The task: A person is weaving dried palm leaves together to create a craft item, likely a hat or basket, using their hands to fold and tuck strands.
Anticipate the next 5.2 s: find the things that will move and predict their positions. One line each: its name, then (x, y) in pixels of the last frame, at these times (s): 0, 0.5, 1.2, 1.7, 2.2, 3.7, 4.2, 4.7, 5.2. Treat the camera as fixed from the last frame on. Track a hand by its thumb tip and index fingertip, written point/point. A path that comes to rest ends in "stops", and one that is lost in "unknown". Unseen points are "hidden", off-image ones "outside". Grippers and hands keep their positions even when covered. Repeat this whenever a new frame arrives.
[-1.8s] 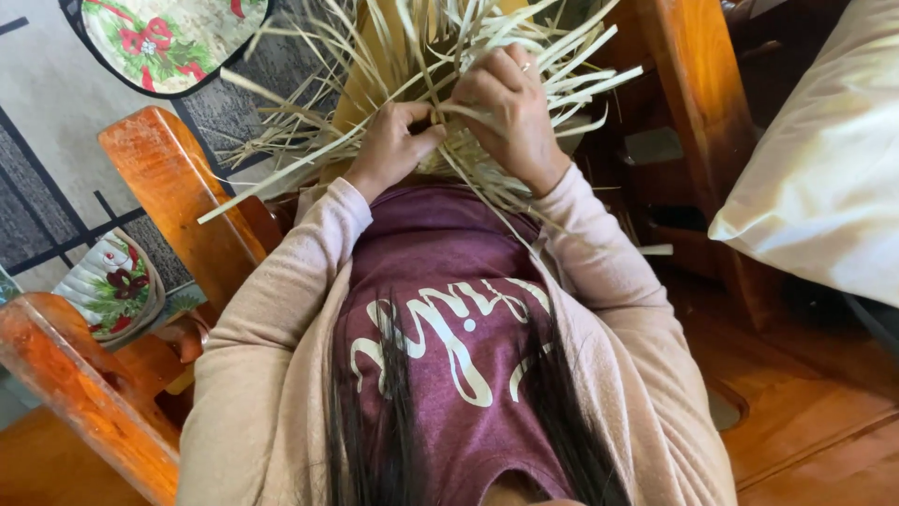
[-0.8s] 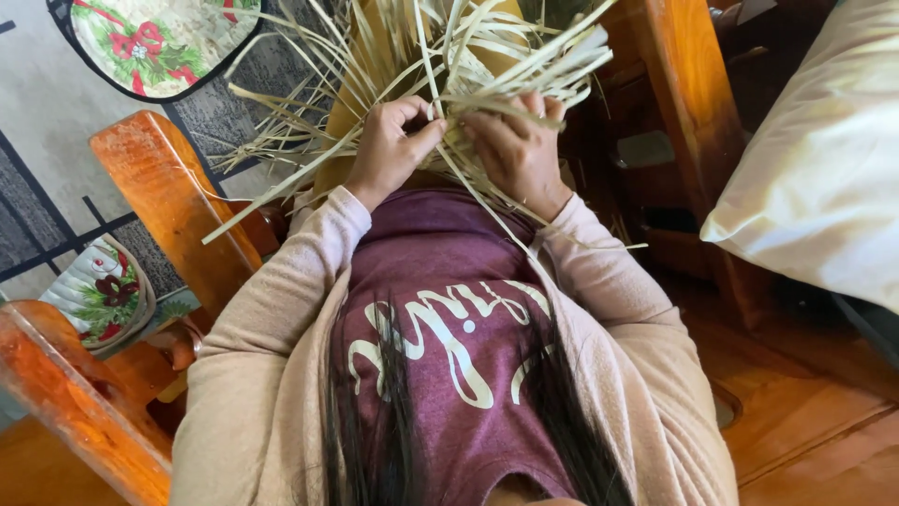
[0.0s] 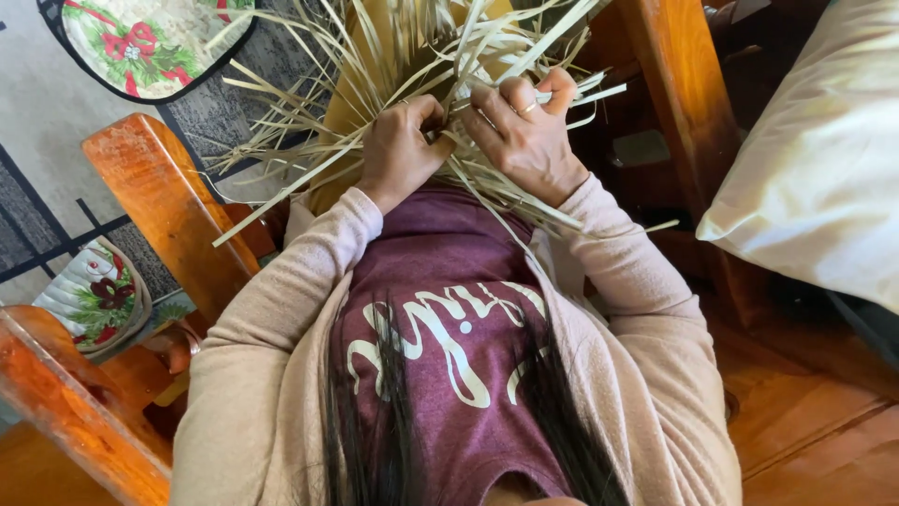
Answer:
partly woven palm leaf craft: (452, 101) (451, 94) (461, 103) (449, 103) (439, 101) (440, 101) (425, 100) (477, 21) (457, 18)
left hand: (460, 131)/(443, 135) (468, 123)/(441, 125) (456, 132)/(451, 129) (450, 121)/(441, 136) (412, 150)/(425, 131) (432, 128)/(408, 120) (413, 121)/(414, 130) (476, 40)/(461, 49) (460, 51)/(452, 65)
right hand: (474, 105)/(466, 105) (471, 96)/(470, 84) (505, 219)/(505, 215) (463, 147)/(462, 124) (483, 167)/(437, 122) (479, 153)/(459, 117) (448, 120)/(440, 105) (487, 86)/(494, 39) outside

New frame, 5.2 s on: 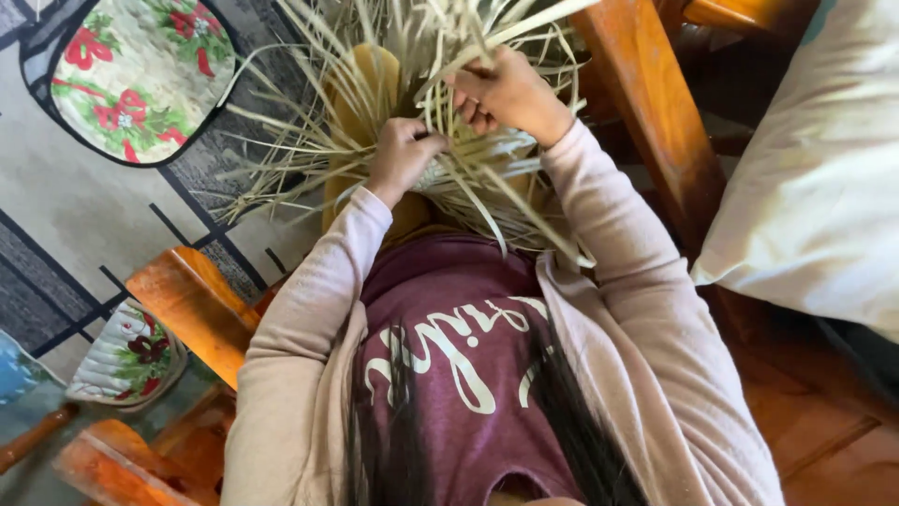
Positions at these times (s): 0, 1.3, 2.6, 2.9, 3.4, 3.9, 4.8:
partly woven palm leaf craft: (442, 126) (439, 103) (431, 105) (437, 102) (437, 101) (435, 103) (456, 136)
left hand: (448, 145)/(442, 157) (437, 131)/(430, 133) (430, 134)/(429, 142) (429, 127)/(432, 134) (438, 136)/(431, 143) (433, 129)/(432, 131) (438, 162)/(437, 173)
right hand: (458, 85)/(463, 110) (452, 117)/(454, 118) (431, 129)/(430, 97) (439, 135)/(438, 130) (438, 107)/(437, 91) (444, 102)/(435, 112) (455, 182)/(449, 182)

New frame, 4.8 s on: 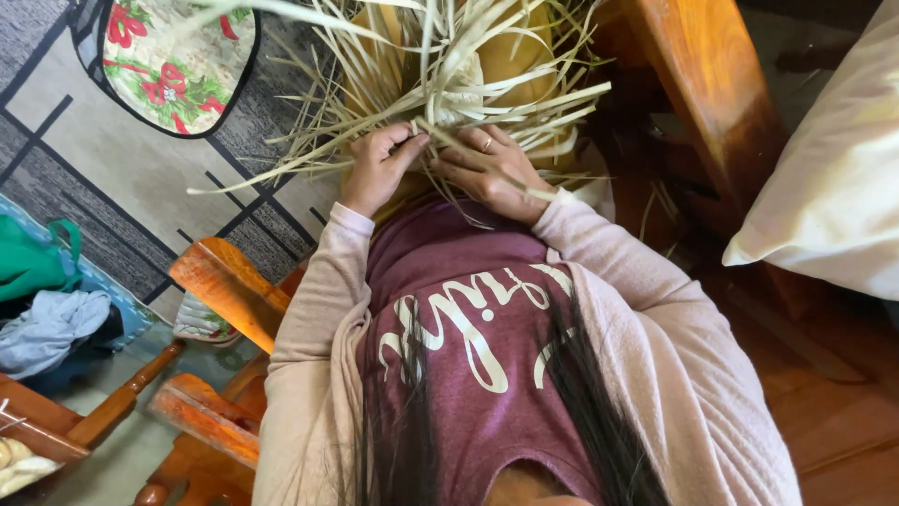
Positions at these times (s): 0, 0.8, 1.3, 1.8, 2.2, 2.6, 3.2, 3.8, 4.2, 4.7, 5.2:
partly woven palm leaf craft: (441, 110) (441, 130) (443, 143) (440, 140) (432, 154) (428, 156) (428, 169) (432, 170) (425, 172) (437, 172) (427, 176)
left hand: (428, 139)/(428, 150) (451, 165)/(455, 158) (438, 152)/(438, 163) (442, 153)/(439, 165) (423, 174)/(430, 160) (276, 242)/(262, 234) (416, 184)/(412, 176) (422, 187)/(426, 183) (431, 193)/(427, 189) (424, 188)/(428, 196) (426, 192)/(427, 197)
right hand: (439, 169)/(435, 167) (444, 140)/(453, 144) (439, 217)/(444, 191) (442, 193)/(444, 161) (428, 213)/(423, 163) (436, 188)/(425, 162) (436, 224)/(421, 198) (434, 213)/(429, 202) (428, 201)/(427, 201) (464, 150)/(483, 158) (438, 200)/(427, 194)

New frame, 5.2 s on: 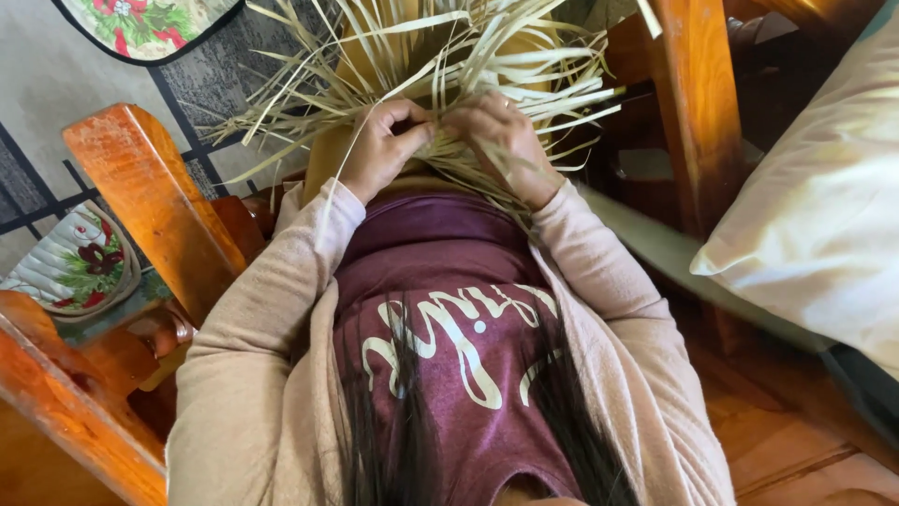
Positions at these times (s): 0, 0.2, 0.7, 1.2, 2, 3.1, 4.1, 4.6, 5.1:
partly woven palm leaf craft: (447, 104) (448, 103) (455, 102) (459, 102) (468, 103) (470, 102) (474, 89) (474, 99) (459, 100)
left hand: (437, 126)/(437, 133) (441, 129)/(440, 134) (447, 135)/(439, 132) (445, 136)/(451, 134) (456, 125)/(456, 131) (452, 121)/(440, 131) (462, 120)/(462, 75) (453, 106)/(434, 37) (253, 71)/(253, 7)
right hand: (454, 130)/(444, 120) (444, 127)/(447, 105) (448, 152)/(450, 131) (453, 121)/(455, 112) (469, 144)/(470, 136) (471, 154)/(466, 151) (459, 128)/(462, 114) (648, 108)/(689, 49) (439, 152)/(441, 116)

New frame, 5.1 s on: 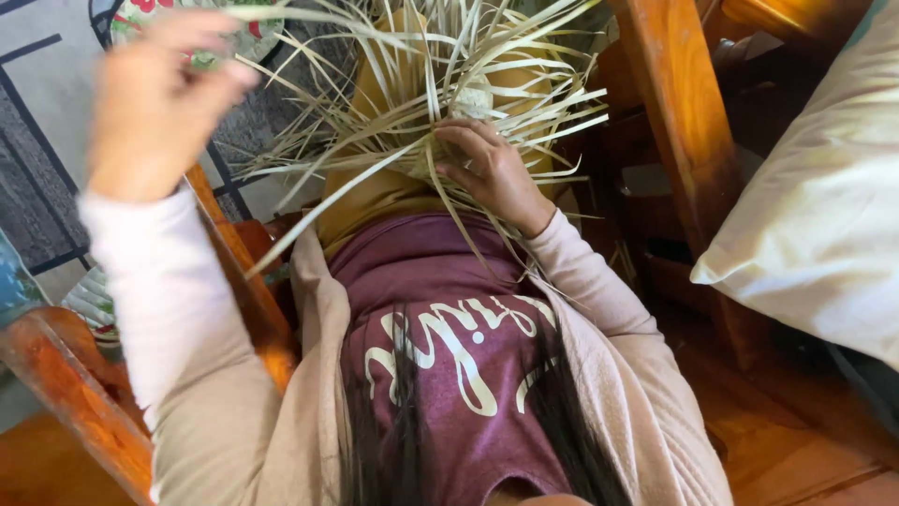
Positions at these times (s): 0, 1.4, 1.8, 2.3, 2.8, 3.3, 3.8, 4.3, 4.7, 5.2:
left hand: (265, 91)/(265, 39) (444, 148)/(448, 138) (439, 148)/(436, 137) (429, 135)/(428, 149) (428, 144)/(429, 144) (432, 145)/(433, 150) (447, 152)/(448, 150) (440, 144)/(441, 143) (435, 136)/(442, 137) (444, 142)/(440, 150)
right hand: (436, 163)/(436, 130) (453, 154)/(453, 151) (451, 131)/(440, 135) (517, 89)/(527, 87) (441, 166)/(436, 155) (431, 138)/(438, 133) (458, 147)/(448, 144) (444, 139)/(441, 118) (448, 137)/(471, 118) (452, 136)/(456, 124)

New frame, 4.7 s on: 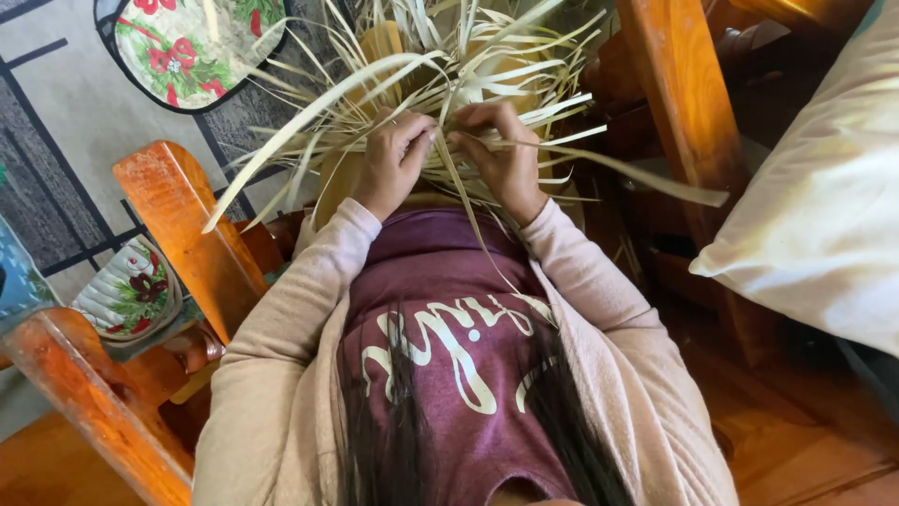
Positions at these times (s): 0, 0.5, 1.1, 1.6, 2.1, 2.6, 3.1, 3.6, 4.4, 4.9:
partly woven palm leaf craft: (447, 112) (448, 110) (448, 115) (443, 117) (435, 119) (446, 121) (456, 132) (453, 129) (433, 134) (439, 125)
left hand: (433, 135)/(440, 137) (442, 142)/(439, 150) (447, 142)/(442, 146) (444, 140)/(447, 153) (431, 129)/(426, 144) (439, 136)/(430, 156) (449, 140)/(443, 153) (446, 143)/(441, 156) (411, 160)/(420, 137) (430, 148)/(431, 140)
right hand: (445, 137)/(469, 118) (450, 136)/(454, 123) (456, 166)/(448, 156) (454, 121)/(454, 115) (442, 116)/(443, 105) (454, 146)/(466, 139) (449, 186)/(458, 182) (486, 150)/(486, 149) (438, 151)/(458, 129) (440, 156)/(455, 119)

